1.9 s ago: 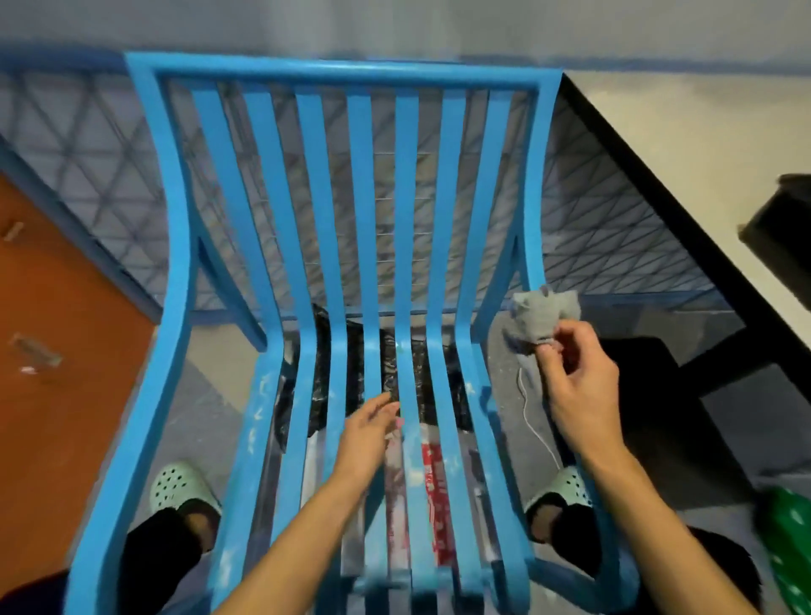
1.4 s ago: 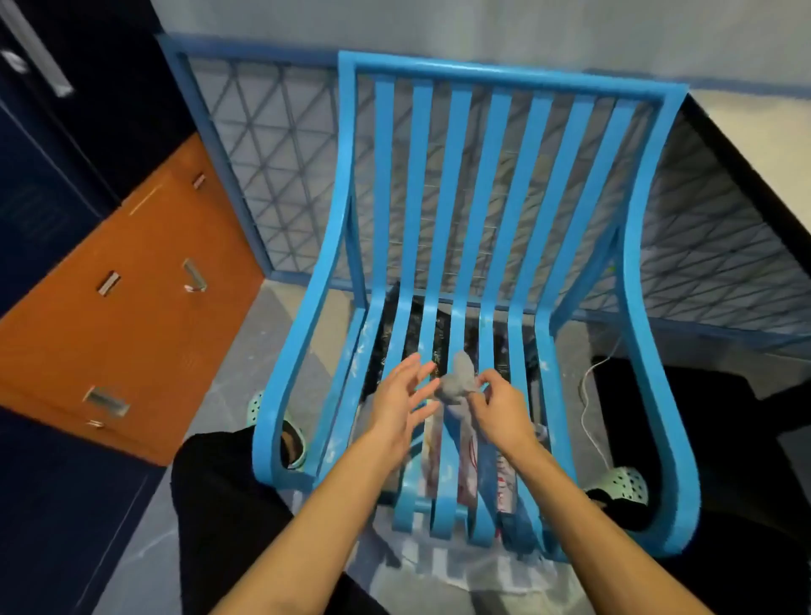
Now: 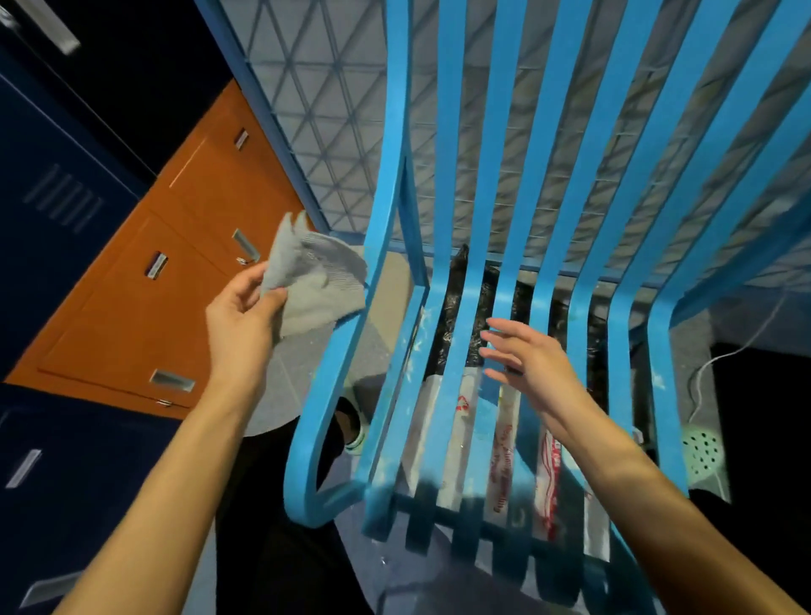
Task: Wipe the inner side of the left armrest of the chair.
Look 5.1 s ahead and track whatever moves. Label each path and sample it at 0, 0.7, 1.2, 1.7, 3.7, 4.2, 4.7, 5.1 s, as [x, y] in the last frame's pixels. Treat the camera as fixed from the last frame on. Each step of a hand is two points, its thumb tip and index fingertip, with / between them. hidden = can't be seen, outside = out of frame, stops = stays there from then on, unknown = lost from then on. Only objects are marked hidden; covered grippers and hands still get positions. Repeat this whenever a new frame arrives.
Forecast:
gray cleaning cloth: [310, 275] [409, 278] [415, 300] [402, 332] [362, 442] [354, 465] [345, 490] [364, 430]
left hand: [282, 292]/[283, 262] [398, 280]/[395, 274] [422, 283]/[406, 287] [403, 322]/[397, 328] [370, 429]/[367, 419] unknown
right hand: [491, 336]/[485, 321] [485, 307]/[476, 288] [457, 326]/[472, 287] [451, 334]/[464, 309] unknown

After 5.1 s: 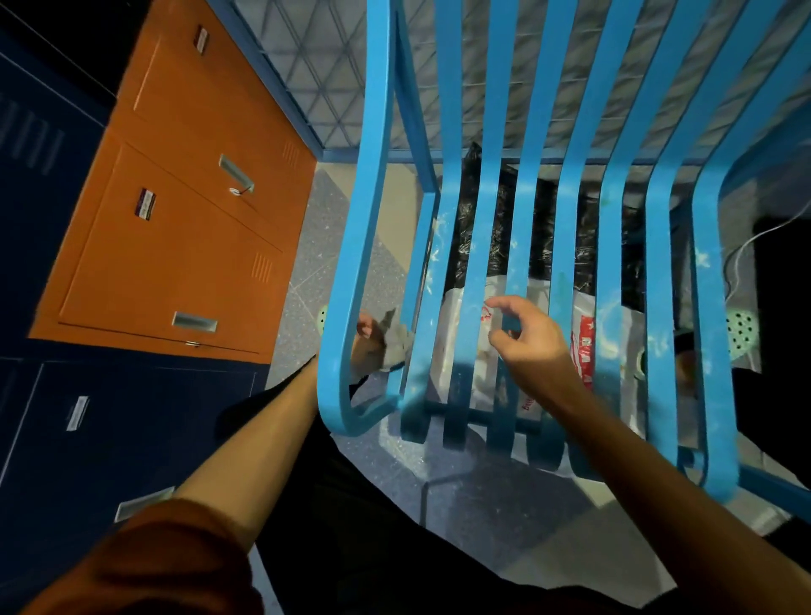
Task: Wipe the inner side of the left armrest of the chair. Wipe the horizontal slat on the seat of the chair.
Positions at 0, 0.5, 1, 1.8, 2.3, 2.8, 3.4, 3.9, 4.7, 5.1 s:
gray cleaning cloth: [393, 346] [395, 385] [368, 403] [417, 272] [417, 276] [417, 280] [315, 245] [570, 374] [615, 357] [589, 371]
left hand: [368, 351]/[373, 343] [386, 393]/[378, 391] [345, 396]/[358, 386] [417, 269]/[420, 263] unknown
right hand: [492, 329]/[486, 300] [487, 341]/[477, 318] [479, 343]/[462, 327] [472, 292]/[475, 254] [463, 276]/[476, 228] [470, 306]/[484, 265] [506, 321]/[490, 285] [606, 344]/[605, 345] [691, 332]/[724, 340] [629, 364]/[608, 324]

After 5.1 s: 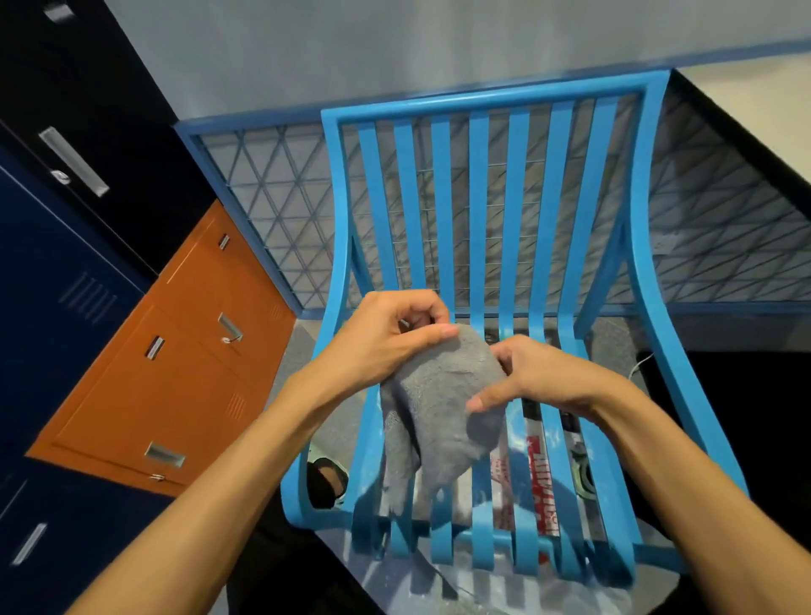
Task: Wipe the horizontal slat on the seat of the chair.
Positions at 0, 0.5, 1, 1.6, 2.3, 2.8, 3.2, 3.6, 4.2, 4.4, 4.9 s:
gray cleaning cloth: [442, 408] [460, 393] [471, 377] [430, 367] [454, 410] [420, 469] [428, 491] [430, 477] [374, 518] [391, 527] [386, 484]
left hand: [458, 327]/[444, 335] [434, 389]/[424, 402] [434, 351]/[444, 363] [417, 337]/[440, 336] [379, 368]/[406, 346] [403, 460]/[412, 436] [403, 455]/[411, 433] [323, 423]/[317, 411] [340, 445]/[336, 451] [338, 443]/[335, 447] [326, 462]/[323, 430]
right hand: [468, 407]/[461, 389] [478, 346]/[470, 348] [520, 328]/[507, 325] [507, 409]/[478, 380] [508, 388]/[507, 397] [439, 454]/[424, 443] [441, 479]/[433, 456] [439, 463]/[431, 455] [388, 539]/[377, 527] [374, 558]/[366, 523] [373, 525]/[371, 476]

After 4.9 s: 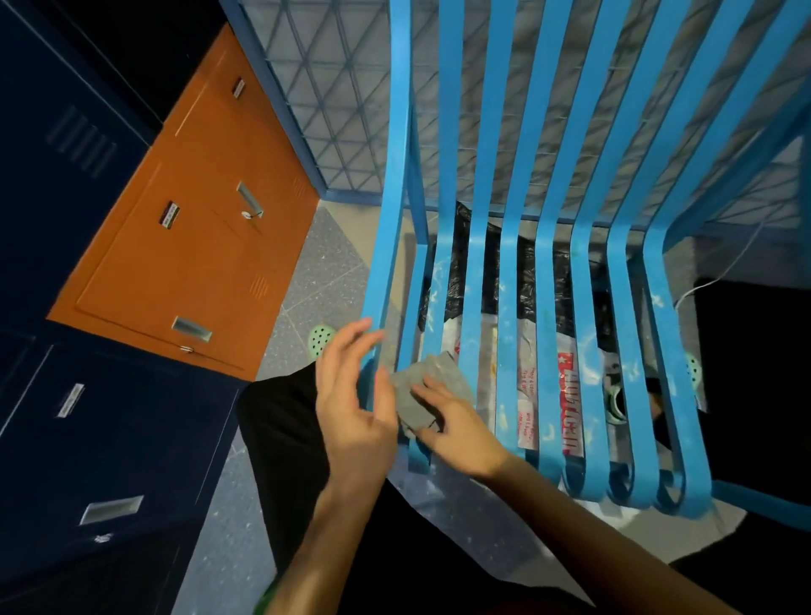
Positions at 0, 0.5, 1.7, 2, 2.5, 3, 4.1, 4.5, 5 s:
gray cleaning cloth: [428, 388] [438, 375] [446, 282] [450, 251] [441, 253] [456, 292] [419, 368] [426, 397] [436, 270]
left hand: [381, 368]/[380, 334] [441, 380]/[421, 374] [439, 282]/[431, 294] [444, 252]/[434, 264] [432, 248]/[427, 258] [452, 306]/[458, 301] [394, 304]/[378, 262] [408, 259]/[393, 224] [409, 168]/[399, 162]
right hand: [414, 425]/[412, 378] [472, 436]/[456, 414] [460, 340]/[473, 314] [461, 322]/[486, 294] [473, 336]/[488, 301] [500, 351]/[502, 312] [435, 388]/[415, 364] [436, 440]/[418, 420] [453, 305]/[437, 264]

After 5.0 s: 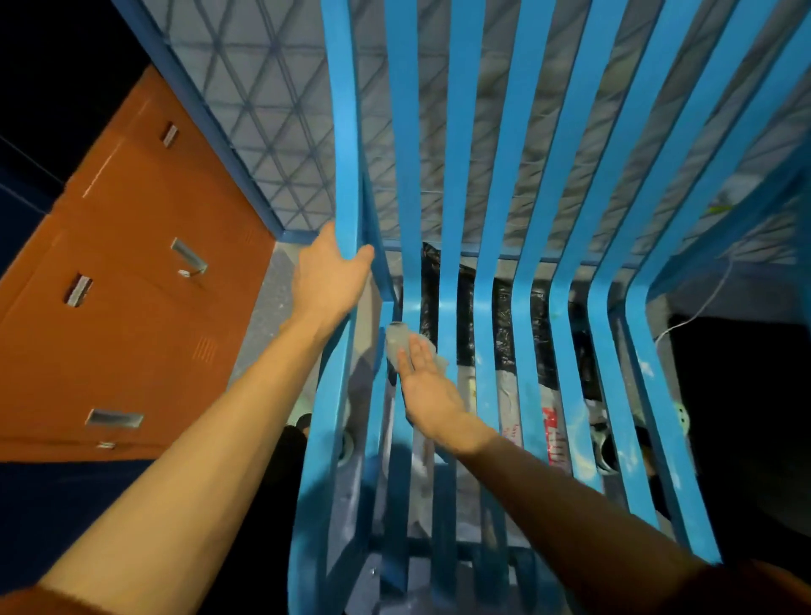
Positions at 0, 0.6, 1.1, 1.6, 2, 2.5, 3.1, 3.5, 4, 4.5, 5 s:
gray cleaning cloth: [405, 345] [416, 307] [412, 302] [400, 365] [389, 462] [385, 446] [376, 519] [383, 463] [377, 511] [391, 432] [379, 520]
left hand: [366, 246]/[354, 236] [370, 239]/[360, 236] [374, 225]/[361, 227] [373, 214]/[357, 222] [356, 328]/[334, 298] [356, 330]/[337, 310] [351, 346]/[333, 310] stops
right hand: [426, 385]/[405, 338] [431, 333]/[407, 300] [429, 322]/[406, 289] [420, 394]/[396, 354] [414, 489]/[383, 455] [430, 465]/[384, 427] [406, 558]/[368, 512] [426, 481]/[383, 436] [398, 553]/[368, 505] [412, 448]/[389, 405] [398, 567]/[362, 515]

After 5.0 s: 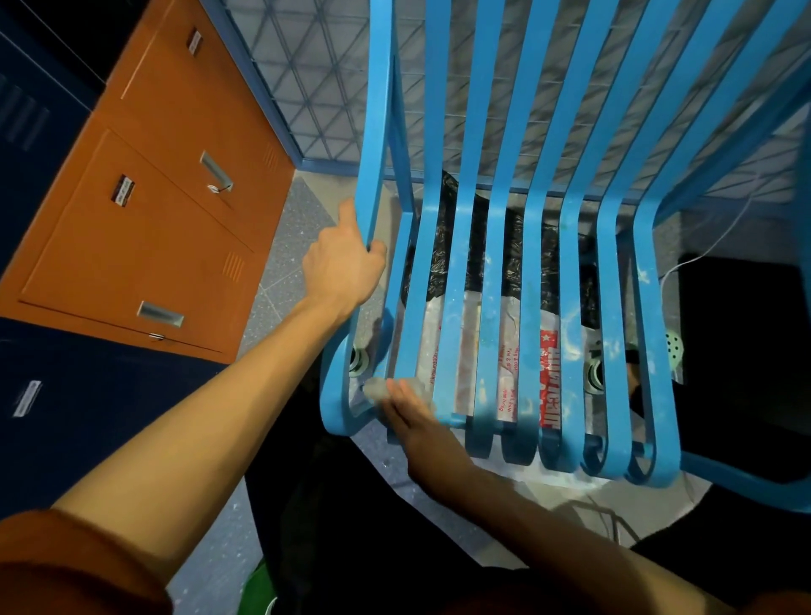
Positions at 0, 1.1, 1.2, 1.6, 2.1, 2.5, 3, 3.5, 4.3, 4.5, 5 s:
gray cleaning cloth: [392, 394] [413, 210] [413, 212] [412, 197] [403, 272] [391, 344] [390, 353] [407, 261] [404, 287] [396, 335] [402, 317]
left hand: [372, 236]/[354, 200] [389, 133]/[370, 119] [387, 132]/[371, 119] [388, 130]/[370, 116] [385, 128]/[366, 117] [384, 161]/[365, 152] [380, 203]/[361, 186] [379, 206]/[359, 187] [374, 203]/[355, 193] [376, 205]/[359, 194] [380, 205]/[363, 185]
right hand: [407, 431]/[378, 388] [439, 228]/[427, 215] [439, 224]/[428, 211] [441, 209]/[425, 195] [424, 296]/[410, 270] [421, 367]/[400, 337] [408, 363]/[397, 348] [424, 271]/[416, 265] [433, 314]/[413, 286] [424, 359]/[401, 330] [407, 327]/[401, 323]

